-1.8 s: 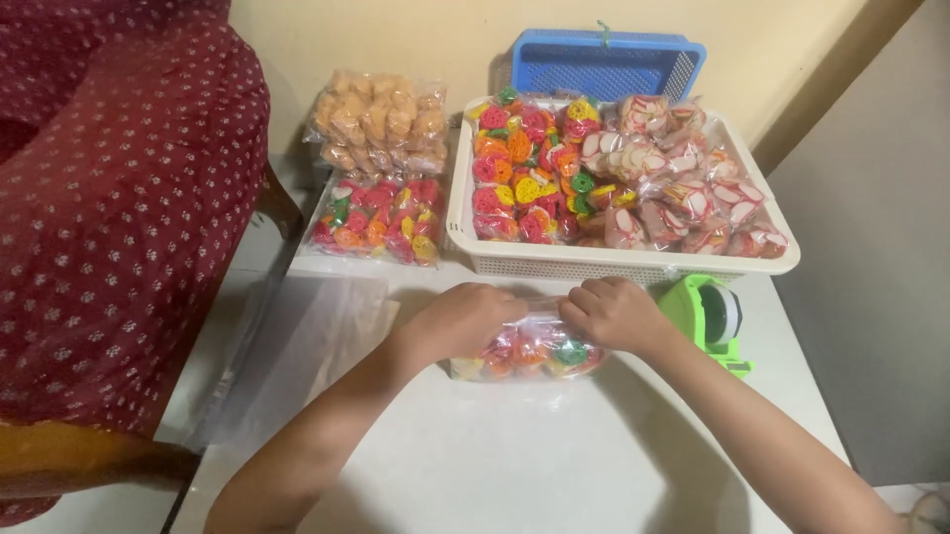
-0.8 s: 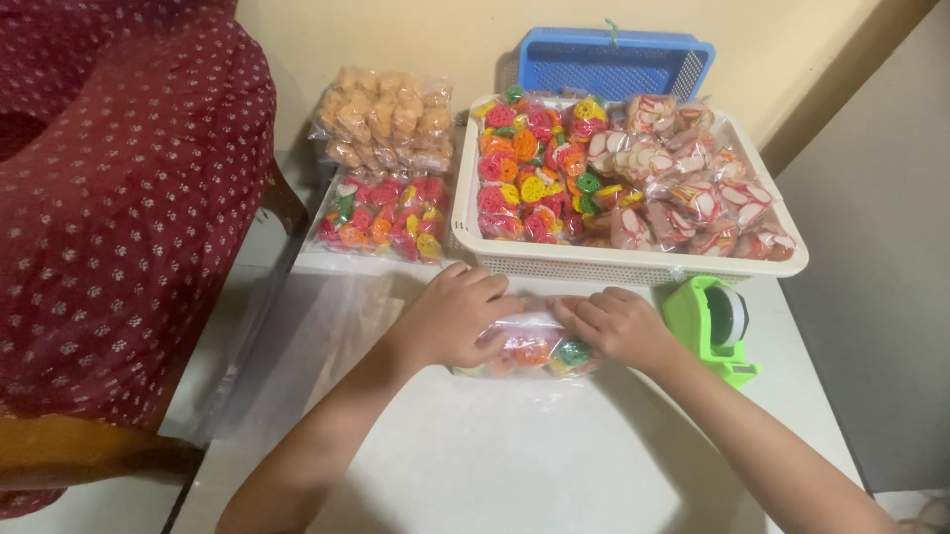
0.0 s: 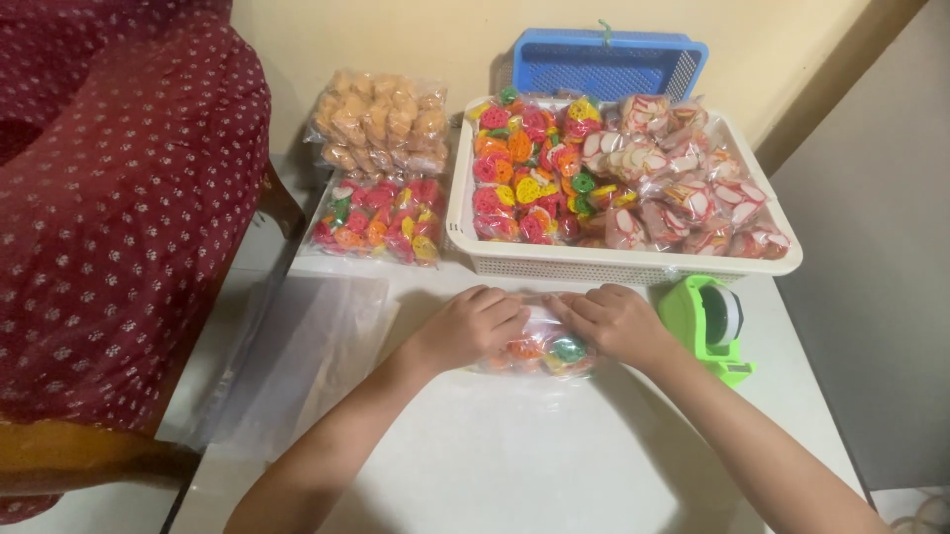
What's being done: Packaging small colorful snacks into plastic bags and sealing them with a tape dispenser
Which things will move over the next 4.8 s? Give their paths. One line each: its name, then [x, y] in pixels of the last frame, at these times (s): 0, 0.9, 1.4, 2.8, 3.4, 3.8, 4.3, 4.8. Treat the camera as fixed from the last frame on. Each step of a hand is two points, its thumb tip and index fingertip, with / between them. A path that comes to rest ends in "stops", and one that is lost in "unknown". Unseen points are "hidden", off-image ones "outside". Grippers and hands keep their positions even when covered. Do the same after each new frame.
clear plastic bag of colorful snacks with folded top: [531, 340] [526, 332] [530, 331] [537, 319] stops
left hand: [523, 323]/[516, 322] [500, 308]/[526, 294] [522, 315]/[525, 302] [529, 324]/[545, 304] [548, 334]/[559, 309] [552, 336]/[560, 314] stops
right hand: [561, 315]/[551, 304] [567, 327]/[571, 306] [577, 313]/[583, 318] [571, 306]/[577, 307] [583, 297]/[602, 303] [603, 322]/[588, 297] [613, 330]/[595, 301] [757, 347]/[746, 341]

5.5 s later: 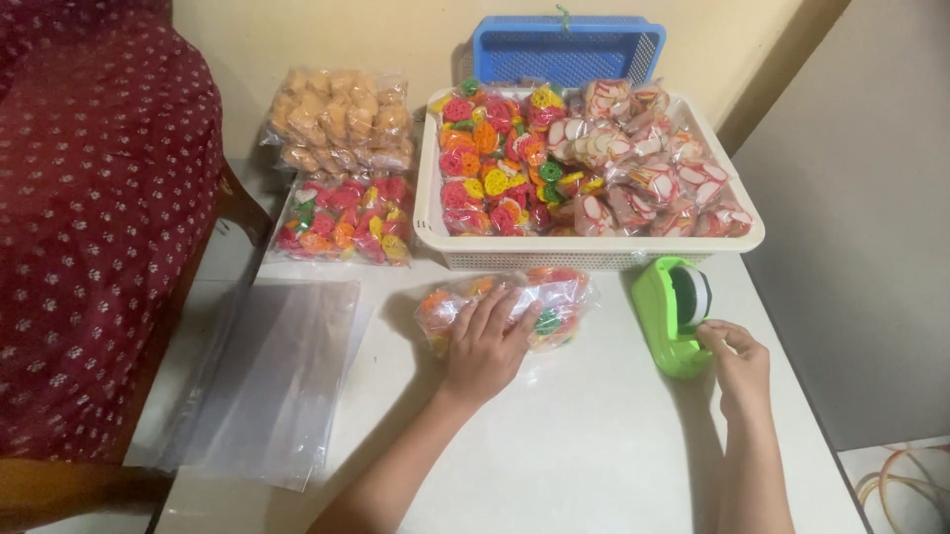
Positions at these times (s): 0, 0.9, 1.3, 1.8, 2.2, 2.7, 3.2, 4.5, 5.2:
right hand: [702, 330]/[697, 338] [715, 350]/[704, 350] [714, 362]/[705, 365] [712, 366]/[705, 374] [712, 370]/[706, 381] [706, 364]/[705, 382] [708, 360]/[704, 376] [699, 380]/[702, 400] [564, 312]/[554, 316]

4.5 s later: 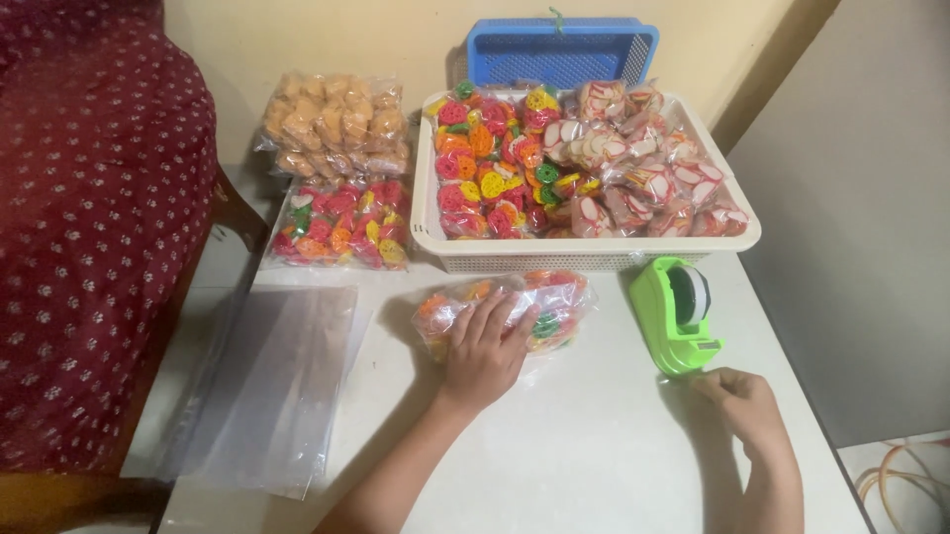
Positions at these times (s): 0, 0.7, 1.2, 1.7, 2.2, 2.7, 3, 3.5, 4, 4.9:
left hand: [524, 329]/[534, 310] [530, 339]/[542, 310] [532, 340]/[540, 316] [536, 326]/[534, 308] [532, 313]/[530, 312] [524, 307]/[524, 306] [525, 306]/[525, 306] [515, 317]/[518, 295] [471, 318]/[479, 305] [449, 323]/[467, 311]
right hand: [698, 380]/[702, 400] [562, 314]/[552, 318] [553, 314]/[550, 330] [552, 315]/[552, 334] [551, 317]/[546, 336] [555, 317]/[561, 347] [558, 328]/[567, 346] [520, 331]/[525, 284] [531, 319]/[529, 282] [530, 319]/[529, 281]

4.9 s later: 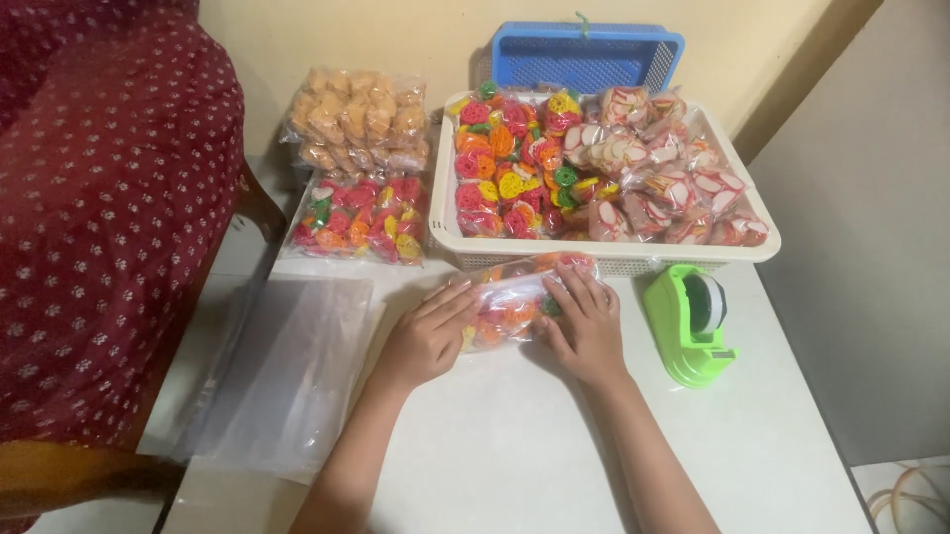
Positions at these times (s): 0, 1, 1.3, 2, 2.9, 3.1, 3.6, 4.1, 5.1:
clear plastic bag of colorful snacks with folded top: [520, 303] [521, 300] [520, 300] [519, 299] [519, 299] [515, 298] [527, 297] [555, 300] [556, 301]
left hand: [464, 319]/[482, 307] [461, 308]/[464, 294] [462, 308]/[465, 298] [462, 307]/[465, 297] [468, 315]/[463, 299] [466, 313]/[464, 298] [479, 319]/[475, 303] [519, 338]/[511, 317] [511, 341]/[519, 318]
right hand: [544, 319]/[544, 281] [750, 342]/[735, 343] [719, 338]/[709, 353] [724, 372]/[716, 377] [721, 367]/[719, 387] [721, 380]/[710, 373] [700, 358]/[693, 362] [537, 320]/[523, 328] [522, 322]/[521, 346]

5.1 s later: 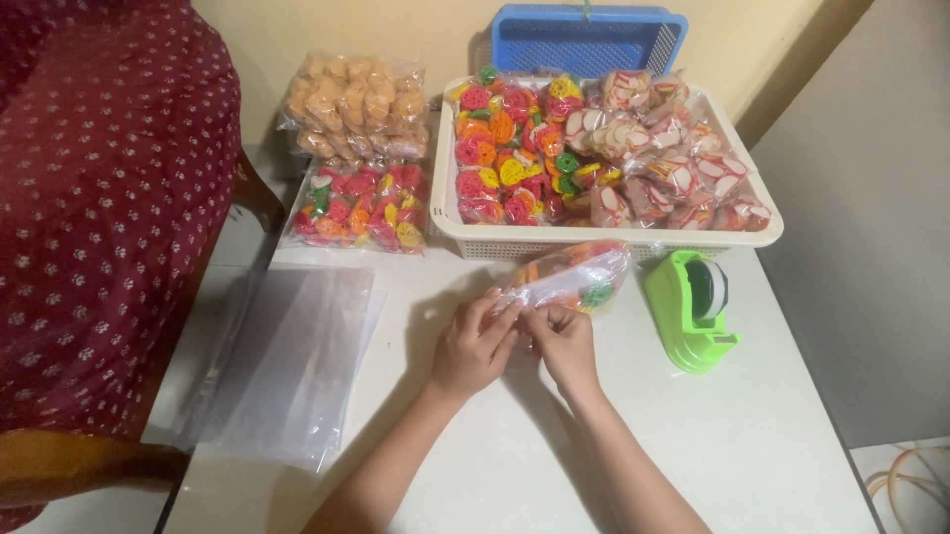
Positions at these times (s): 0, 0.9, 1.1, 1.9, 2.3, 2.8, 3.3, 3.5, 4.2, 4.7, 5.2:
clear plastic bag of colorful snacks with folded top: [558, 289] [548, 293] [545, 295] [529, 319] [542, 323] [522, 337] stops
left hand: [513, 330]/[521, 306] [508, 328]/[512, 303] [499, 326]/[508, 304] [500, 312]/[516, 274] [497, 321]/[524, 295] [489, 321]/[492, 281] [494, 322]/[497, 281] [495, 323]/[496, 283] [499, 325]/[501, 283] stops
right hand: [524, 311]/[523, 334] [524, 318]/[541, 354] [546, 354]/[549, 354] [551, 308]/[555, 261] [588, 321]/[610, 276] [563, 327]/[574, 282] [556, 327]/[567, 283] [554, 327]/[565, 284] [552, 327]/[566, 284] [552, 331]/[565, 283] [564, 324]/[564, 281]

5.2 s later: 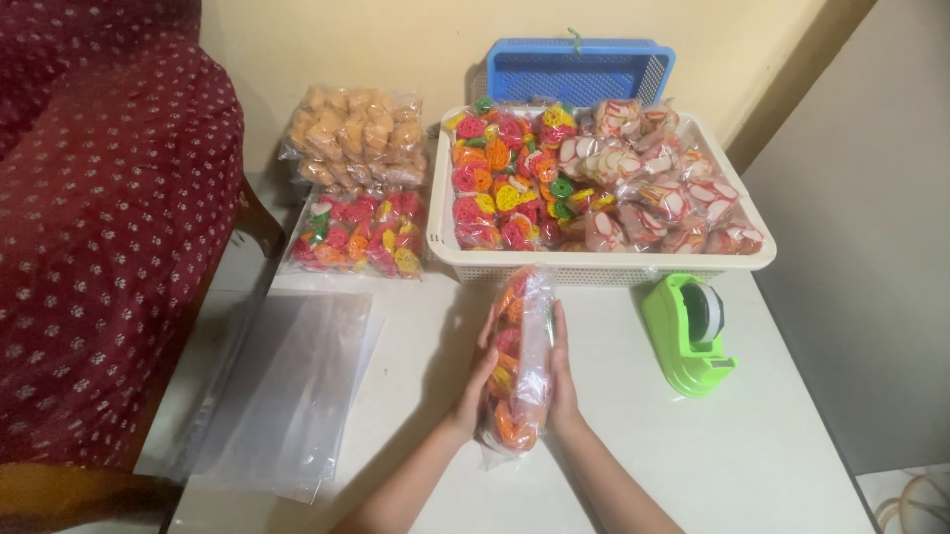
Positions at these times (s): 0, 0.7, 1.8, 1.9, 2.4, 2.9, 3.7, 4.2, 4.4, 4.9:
left hand: [495, 348]/[493, 309] [500, 343]/[495, 297] [495, 346]/[496, 304] [493, 347]/[495, 303] [480, 343]/[481, 302] [481, 343]/[483, 302] [483, 344]/[484, 304] [462, 349]/[470, 310] [479, 354]/[484, 314] [482, 354]/[486, 314]
right hand: [556, 348]/[557, 305] [543, 318]/[547, 284] [539, 333]/[552, 301] [539, 333]/[549, 301] [542, 338]/[550, 300] [536, 338]/[548, 302] [545, 335]/[546, 297] [546, 356]/[545, 316] [528, 358]/[545, 317] [520, 360]/[543, 313]

